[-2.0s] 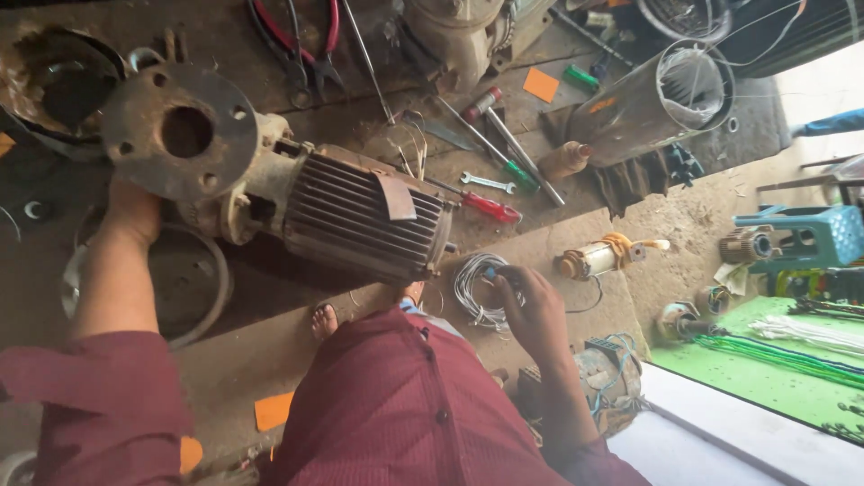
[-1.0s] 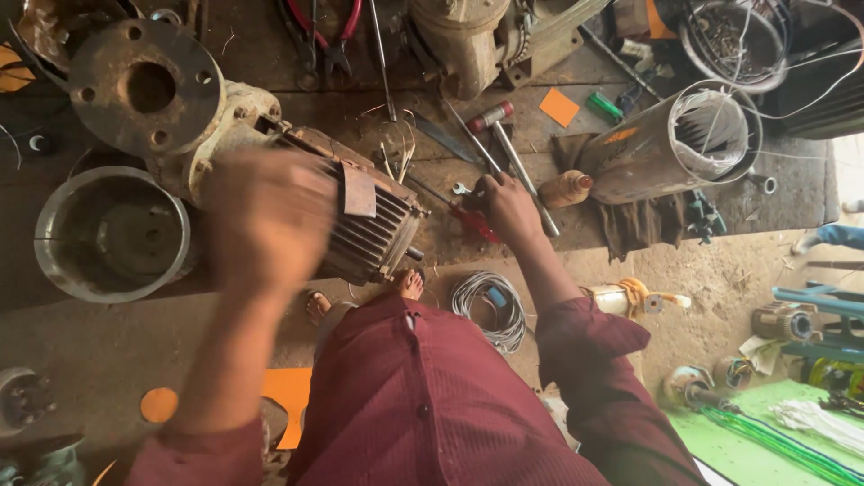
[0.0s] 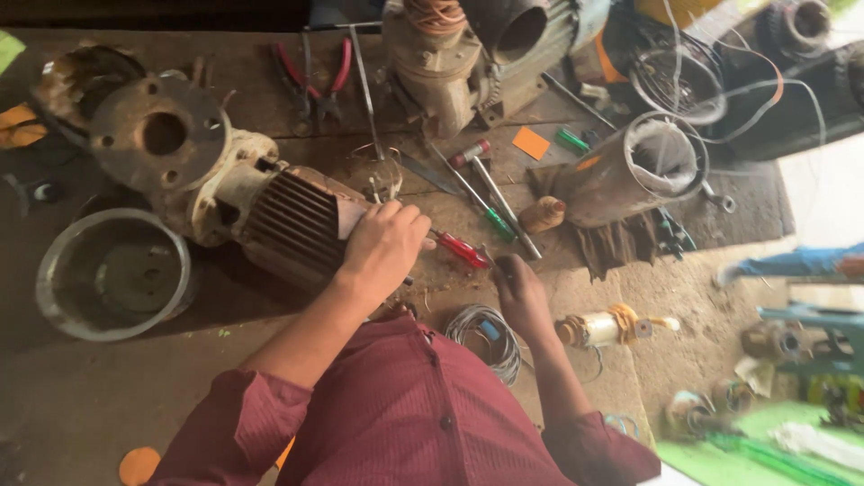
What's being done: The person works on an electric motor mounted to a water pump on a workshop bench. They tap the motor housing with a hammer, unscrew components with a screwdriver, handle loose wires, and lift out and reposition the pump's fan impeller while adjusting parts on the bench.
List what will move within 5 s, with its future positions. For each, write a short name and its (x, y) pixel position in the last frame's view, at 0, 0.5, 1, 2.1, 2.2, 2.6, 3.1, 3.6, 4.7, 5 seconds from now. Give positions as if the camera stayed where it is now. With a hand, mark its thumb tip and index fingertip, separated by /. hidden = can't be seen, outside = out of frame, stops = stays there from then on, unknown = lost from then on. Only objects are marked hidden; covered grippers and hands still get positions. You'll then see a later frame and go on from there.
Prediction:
small silver open-ended spanner: (487, 258) (453, 252) (438, 209) stops
long T-handle socket wrench: (581, 103) (581, 103) (581, 103) (581, 103) (581, 103) (581, 103) (603, 104) (590, 90) (653, 41) (763, 178)
left hand: (432, 243)/(418, 236) (414, 251)/(411, 233) (401, 243)/(405, 228) (328, 341)/(325, 336) (346, 336)/(344, 327) (354, 336)/(352, 327) (338, 366)/(336, 363) (349, 363)/(342, 356) (502, 62)/(482, 74) (503, 55)/(487, 59)
right hand: (496, 270)/(497, 263) (470, 257)/(471, 252) (514, 254)/(514, 239) (627, 135)/(624, 130) (639, 128)/(638, 121) (675, 117)/(653, 112) (641, 116)/(630, 115) (638, 104)/(634, 95) (700, 126)/(704, 122) (724, 227)/(716, 229)

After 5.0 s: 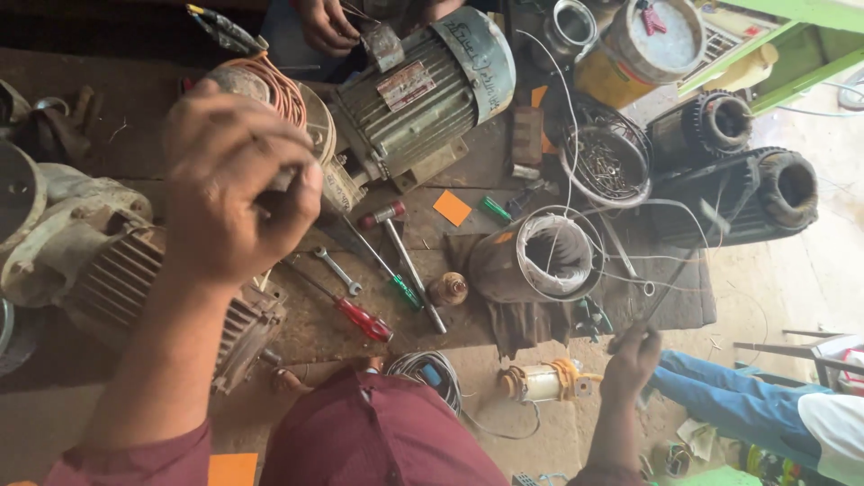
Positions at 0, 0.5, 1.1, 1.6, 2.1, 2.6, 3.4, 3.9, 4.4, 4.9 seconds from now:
long T-handle socket wrench: (679, 273) (564, 433) outside outside (395, 364) (392, 341) (389, 342) (396, 341) (398, 335) (402, 329)
left hand: (314, 163)/(301, 163) (422, 108)/(395, 109) (283, 366)/(274, 348) outside/(405, 478) (400, 426)/(407, 423) (403, 401)/(408, 396) (411, 400)/(406, 388) (412, 396)/(411, 386) (406, 377)/(416, 373) (411, 383)/(397, 370)
right hand: (637, 320)/(630, 320) (580, 425)/(576, 419) (482, 437)/(480, 428) outside (480, 469)/(481, 445) (457, 430)/(459, 426) (483, 439)/(497, 424) (464, 440)/(476, 418) (456, 425)/(480, 408) (472, 381)/(451, 403)

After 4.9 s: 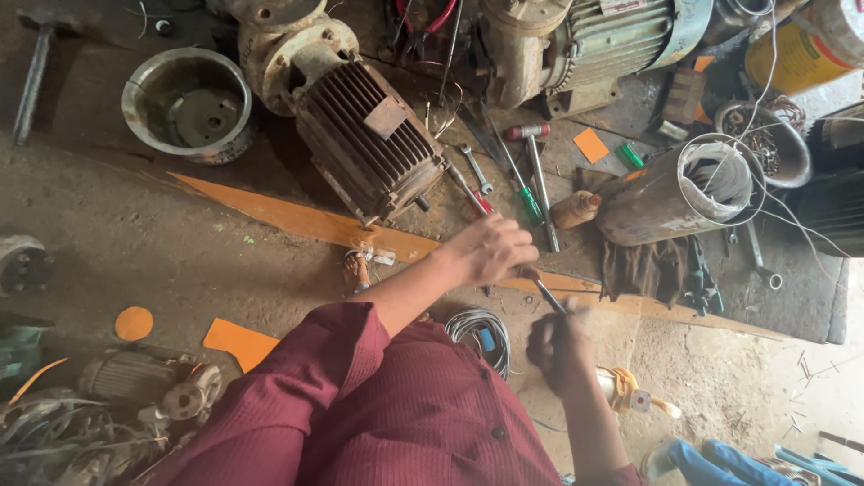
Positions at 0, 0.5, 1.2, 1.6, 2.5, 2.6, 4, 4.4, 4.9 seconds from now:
left hand: (532, 272)/(520, 259) (548, 287)/(546, 271) (547, 287)/(551, 267) (536, 280)/(542, 271) (528, 262)/(537, 263) (533, 282)/(532, 263) (529, 264)/(521, 254) (534, 273)/(519, 254) (520, 250)/(526, 251)
right hand: (579, 298)/(549, 317) (589, 330)/(593, 308) (578, 326)/(599, 309) (570, 330)/(586, 317) (569, 316)/(561, 302) (574, 311)/(560, 301) (594, 303)/(571, 311) (591, 313)/(581, 313) (588, 300)/(554, 317)

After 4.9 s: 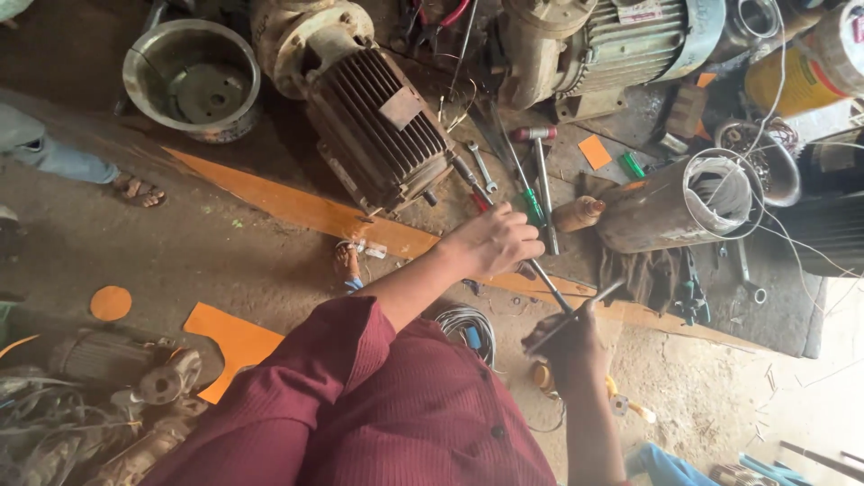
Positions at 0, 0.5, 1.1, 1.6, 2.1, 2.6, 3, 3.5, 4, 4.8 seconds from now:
long T-handle socket wrench: (514, 238) (513, 240) (511, 236) (512, 237) (504, 239) (505, 240) (506, 238) (505, 251) (472, 284) (448, 282)
left hand: (523, 251)/(529, 252) (522, 257)/(521, 253) (531, 261)/(523, 250) (525, 266)/(519, 249) (512, 260)/(513, 250) (518, 271)/(511, 250) (523, 264)/(516, 249) (511, 257)/(505, 254) (485, 303)/(480, 291) (460, 311)/(470, 294)
right hand: (586, 304)/(551, 318) (592, 301)/(563, 310) (590, 312)/(573, 317) (582, 314)/(576, 315) (584, 316)/(549, 326) (571, 316)/(547, 323) (539, 331)/(574, 303) (548, 292)/(528, 299) (511, 335)/(517, 321) (496, 326)/(488, 319)

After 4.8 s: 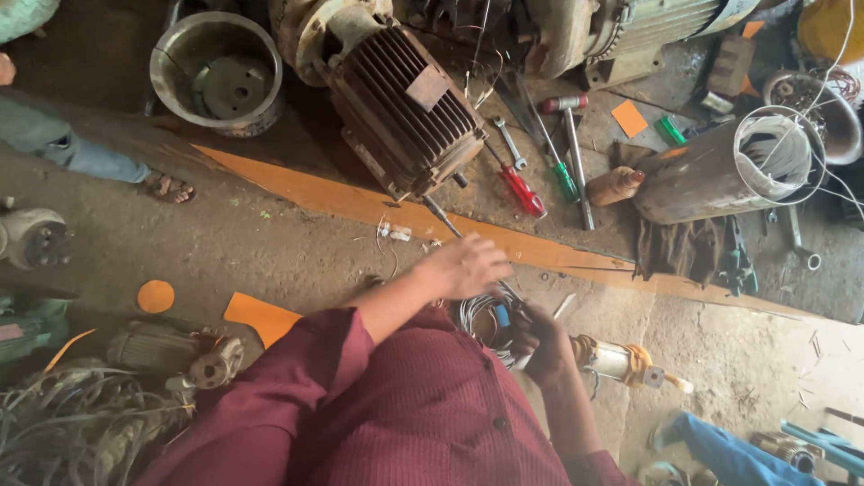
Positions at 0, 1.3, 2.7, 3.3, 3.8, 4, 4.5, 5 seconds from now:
left hand: (496, 291)/(505, 273) (507, 298)/(497, 283) (490, 282)/(492, 272) (485, 279)/(487, 269) (491, 275)/(485, 265) (493, 279)/(481, 266) (492, 283)/(500, 255) (500, 301)/(511, 301)
right hand: (533, 304)/(524, 298) (527, 340)/(547, 331) (526, 332)/(571, 320) (539, 331)/(540, 325) (534, 338)/(553, 317) (546, 318)/(534, 320) (545, 319)/(524, 326) (547, 336)/(540, 328)

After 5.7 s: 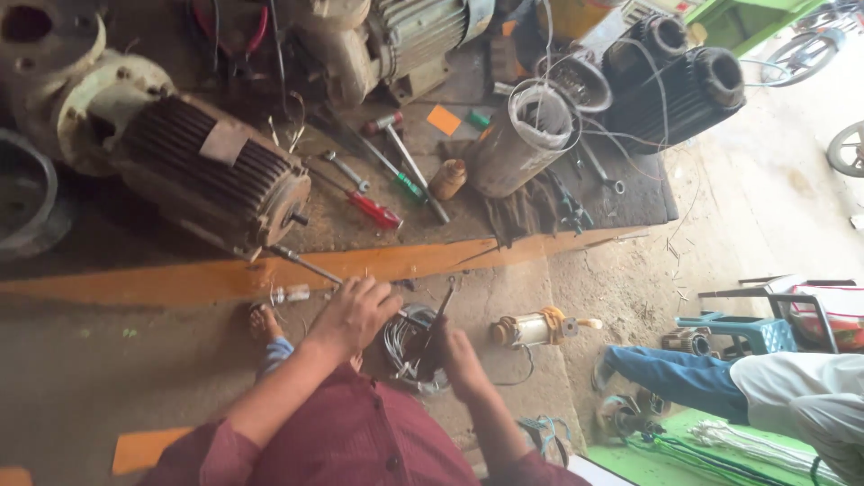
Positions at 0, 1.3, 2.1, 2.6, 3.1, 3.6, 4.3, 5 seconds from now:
long T-handle socket wrench: (358, 290) hidden (446, 394) (436, 391) (426, 389) (456, 375) (366, 287) (353, 291)
left hand: (381, 311)/(393, 303) (257, 409)/(244, 401) (391, 252)/(374, 232) (373, 230)/(357, 224) (318, 179)/(314, 177) (343, 195)/(337, 194) (365, 299)/(368, 284) (342, 289)/(354, 281)
right hand: (442, 317)/(420, 344) (451, 423)/(456, 418) (418, 381)/(428, 387) (401, 388)/(414, 396) (405, 368)/(410, 382) (438, 371)/(438, 377) (430, 331)/(433, 315) (406, 328)/(399, 310)

